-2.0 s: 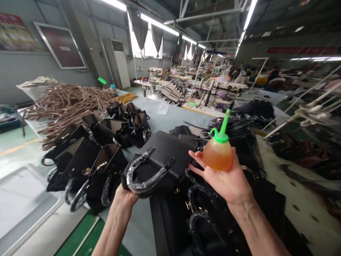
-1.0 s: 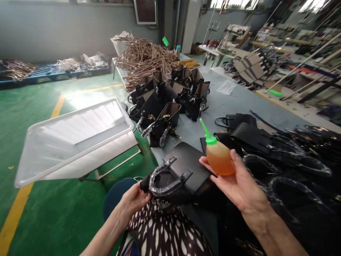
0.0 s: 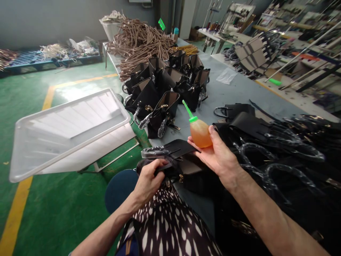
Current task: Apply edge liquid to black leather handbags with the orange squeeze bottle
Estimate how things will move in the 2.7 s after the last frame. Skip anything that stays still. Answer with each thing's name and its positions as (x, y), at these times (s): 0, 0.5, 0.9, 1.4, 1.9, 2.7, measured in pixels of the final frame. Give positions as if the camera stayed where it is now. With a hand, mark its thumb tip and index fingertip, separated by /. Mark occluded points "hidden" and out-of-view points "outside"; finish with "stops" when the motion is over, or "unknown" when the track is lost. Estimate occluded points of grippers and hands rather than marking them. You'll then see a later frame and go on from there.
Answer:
black leather handbag: (172, 159) (167, 153) (165, 153) (166, 152) (161, 151) (164, 153)
orange squeeze bottle with green nozzle: (200, 133) (197, 130) (192, 130) (192, 130) (192, 131) (195, 129)
left hand: (160, 172)/(167, 169) (150, 152)/(153, 146) (168, 149)/(156, 146) (165, 162)/(169, 161) (142, 150)/(147, 148) (156, 149)/(160, 150)
right hand: (211, 126)/(200, 129) (208, 123)/(195, 126) (202, 123)/(192, 126) (203, 124)/(194, 125) (202, 123)/(194, 126) (205, 122)/(194, 126)

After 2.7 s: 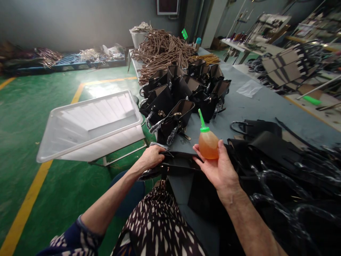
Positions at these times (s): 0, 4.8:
orange squeeze bottle with green nozzle: (208, 144) (220, 187)
right hand: (221, 139)/(207, 141) (227, 196)/(216, 177)

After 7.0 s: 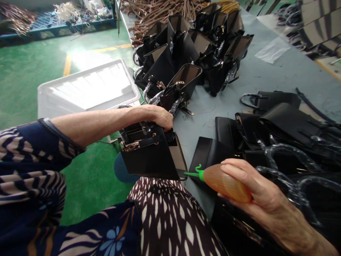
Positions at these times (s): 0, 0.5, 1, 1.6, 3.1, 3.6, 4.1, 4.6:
black leather handbag: (152, 153) (152, 152) (153, 149) (155, 144) (155, 148) (156, 150) stops
orange squeeze bottle with green nozzle: (225, 182) (224, 172) (222, 172) (219, 152) (215, 154) (215, 159) (216, 161) (215, 162)
left hand: (158, 127)/(160, 132) (159, 127)/(160, 135) (164, 128)/(164, 133) (161, 139)/(161, 141) (161, 154)/(162, 155) (158, 158)/(161, 159) (160, 162)/(160, 165) (160, 167)/(161, 168)
right hand: (225, 191)/(219, 171) (225, 181)/(221, 161) (220, 178)/(217, 161) (214, 156)/(220, 144) (211, 158)/(213, 147) (211, 162)/(214, 150) stops

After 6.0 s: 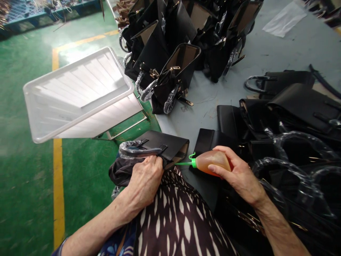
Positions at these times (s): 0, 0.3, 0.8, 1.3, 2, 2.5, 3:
orange squeeze bottle with green nozzle: (212, 164) (210, 165) (206, 167) (203, 168) (205, 166) (201, 166) (195, 168)
left hand: (155, 171)/(158, 170) (156, 168)/(158, 170) (156, 164)/(157, 167) (156, 162)/(155, 167) (155, 161)/(154, 168) (149, 164)/(150, 171) (149, 164)/(149, 169)
right hand: (208, 164)/(212, 151) (207, 166)/(210, 152) (203, 167)/(206, 154) (201, 167)/(203, 155) (202, 164)/(204, 154) (197, 166)/(199, 153) (193, 166)/(195, 156)

